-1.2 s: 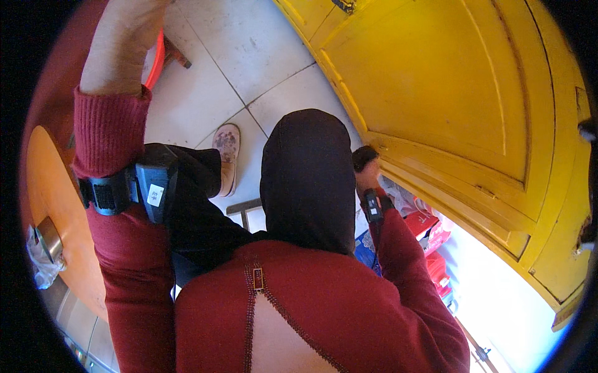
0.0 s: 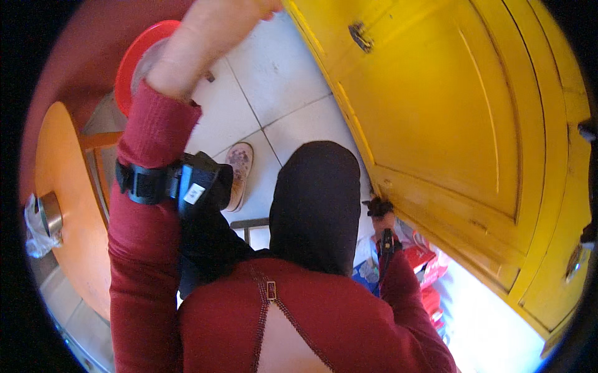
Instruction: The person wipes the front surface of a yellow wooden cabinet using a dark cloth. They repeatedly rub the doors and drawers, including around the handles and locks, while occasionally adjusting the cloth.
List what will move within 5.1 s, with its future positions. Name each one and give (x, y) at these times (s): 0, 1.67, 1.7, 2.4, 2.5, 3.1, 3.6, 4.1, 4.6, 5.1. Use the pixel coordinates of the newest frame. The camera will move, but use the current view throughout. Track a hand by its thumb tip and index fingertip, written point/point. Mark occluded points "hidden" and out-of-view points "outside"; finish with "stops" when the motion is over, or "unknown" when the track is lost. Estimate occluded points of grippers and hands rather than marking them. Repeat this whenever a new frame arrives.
dark brown cloth: (378, 207) (371, 28) (360, 21) outside outside hidden outside hidden hidden hidden
right hand: (381, 203)/(378, 200) (391, 101)/(414, 50) (385, 108)/(405, 61) (336, 195)/(329, 177) (334, 199)/(326, 181) (327, 196)/(325, 187) (321, 194)/(317, 186) (321, 188)/(319, 179) stops

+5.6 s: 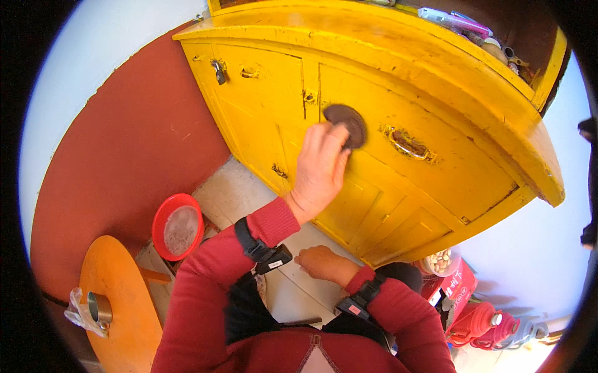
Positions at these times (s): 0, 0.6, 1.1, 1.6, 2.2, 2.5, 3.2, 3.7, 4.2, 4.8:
dark brown cloth: (348, 124) (485, 168) (404, 169) (456, 190) (479, 159) (344, 97) (400, 135) (324, 122) (305, 83) (237, 72)
left hand: (338, 147)/(340, 122) (445, 194)/(463, 180) (385, 193)/(400, 176) (429, 212)/(446, 198) (438, 187)/(457, 171) (345, 128)/(361, 106) (392, 171)/(416, 151) (325, 147)/(335, 129) (297, 111)/(298, 93) (240, 82)/(228, 66)
right hand: (303, 268)/(302, 265) (293, 262)/(286, 250) (295, 265)/(293, 262) (297, 261)/(294, 258) (300, 264)/(297, 260) (305, 270)/(306, 266) (303, 268)/(303, 265) (309, 270)/(309, 267) stops

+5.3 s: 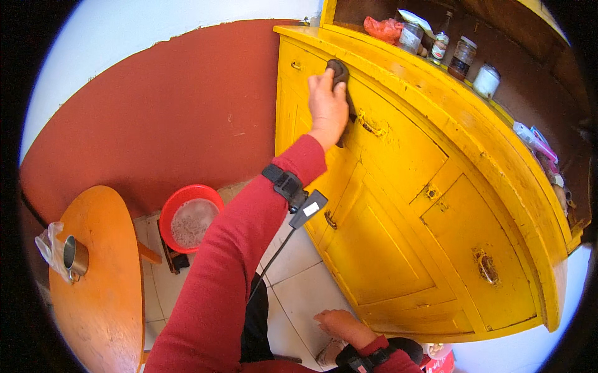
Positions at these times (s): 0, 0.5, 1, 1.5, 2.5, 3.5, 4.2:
dark brown cloth: (340, 76) (413, 118) (475, 186) (385, 153) (359, 191) (347, 242) (369, 245)
left hand: (343, 90)/(336, 73) (409, 142)/(410, 127) (461, 214)/(473, 202) (373, 172)/(374, 157) (359, 209)/(355, 198) (327, 201)/(330, 195) (319, 215)/(326, 208)
right hand: (320, 327)/(316, 320) (318, 326)/(316, 320) (317, 324)/(316, 319) (321, 325)/(321, 321) (322, 329)/(320, 323) (373, 249)/(372, 237) (391, 240)/(395, 226)

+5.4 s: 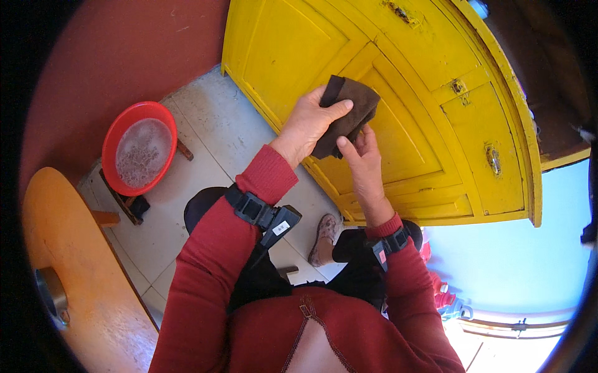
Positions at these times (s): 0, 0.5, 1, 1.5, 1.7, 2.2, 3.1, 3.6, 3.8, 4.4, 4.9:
dark brown cloth: (348, 112) (343, 128) (369, 131) (362, 130) (362, 142) (408, 106) (363, 79) (355, 52) (327, 89) (366, 94) (362, 93)
left hand: (350, 100)/(352, 92) (351, 109)/(352, 102) (337, 129)/(355, 129) (359, 131)/(359, 112) (363, 134)/(365, 116) (333, 92)/(332, 79) (308, 76)/(312, 71) (295, 69)/(299, 64) (291, 68)/(295, 62) (290, 67)/(293, 62) (295, 69)/(300, 63)
right hand: (345, 137)/(353, 119) (345, 145)/(345, 131) (382, 132)/(378, 122) (387, 138)/(385, 121) (375, 136)/(379, 120) (395, 136)/(385, 121) (362, 104)/(356, 90) (346, 86)/(338, 71) (320, 102)/(310, 93) (359, 117)/(350, 103) (353, 110)/(345, 96)

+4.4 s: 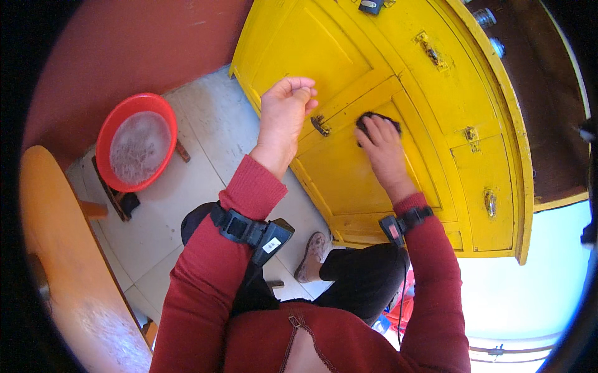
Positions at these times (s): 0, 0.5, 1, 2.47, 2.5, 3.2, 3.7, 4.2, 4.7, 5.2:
dark brown cloth: (377, 122) (373, 121) (393, 109) (398, 106) (396, 106) (395, 128) (387, 118) (378, 104) (426, 185) (424, 193)
left hand: (309, 87)/(313, 82) (314, 90)/(319, 85) (316, 96)/(321, 90) (317, 95)/(323, 90) (319, 96)/(325, 91) (320, 101)/(327, 96) (324, 100)/(329, 95) (322, 102)/(328, 98) (312, 95)/(317, 90) (309, 96)/(313, 92)
right hand: (366, 144)/(359, 129) (361, 137)/(355, 122) (374, 125)/(371, 108) (384, 125)/(381, 114) (383, 124)/(380, 112) (391, 142)/(391, 129) (384, 135)/(379, 119) (368, 127)/(368, 120) (416, 205)/(415, 190) (415, 211)/(415, 194)

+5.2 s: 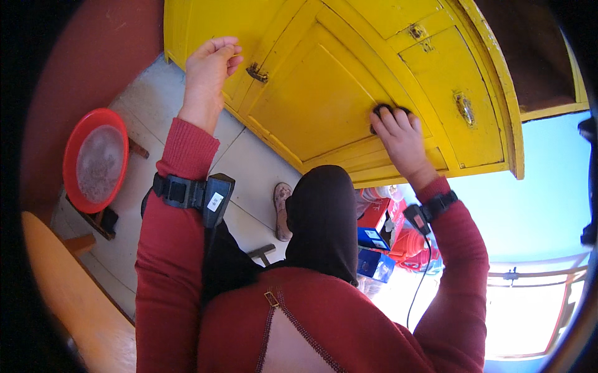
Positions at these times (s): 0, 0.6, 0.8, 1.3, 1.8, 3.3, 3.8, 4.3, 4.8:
dark brown cloth: (387, 113) (350, 144) (360, 138) (375, 114) (265, 144) (279, 79) (255, 111) (269, 92) (310, 48)
left hand: (230, 46)/(234, 41) (235, 48)/(240, 43) (235, 51)/(240, 45) (311, 92)/(318, 99) (269, 138)/(262, 137) (286, 98)/(279, 77) (263, 125)/(254, 107) (279, 101)/(268, 93) (316, 61)/(302, 44)
right hand: (382, 135)/(376, 116) (345, 164)/(336, 151) (356, 158)/(352, 147) (371, 113)/(379, 90) (370, 191)/(363, 178) (387, 210)/(380, 194) (388, 213)/(380, 196) stops

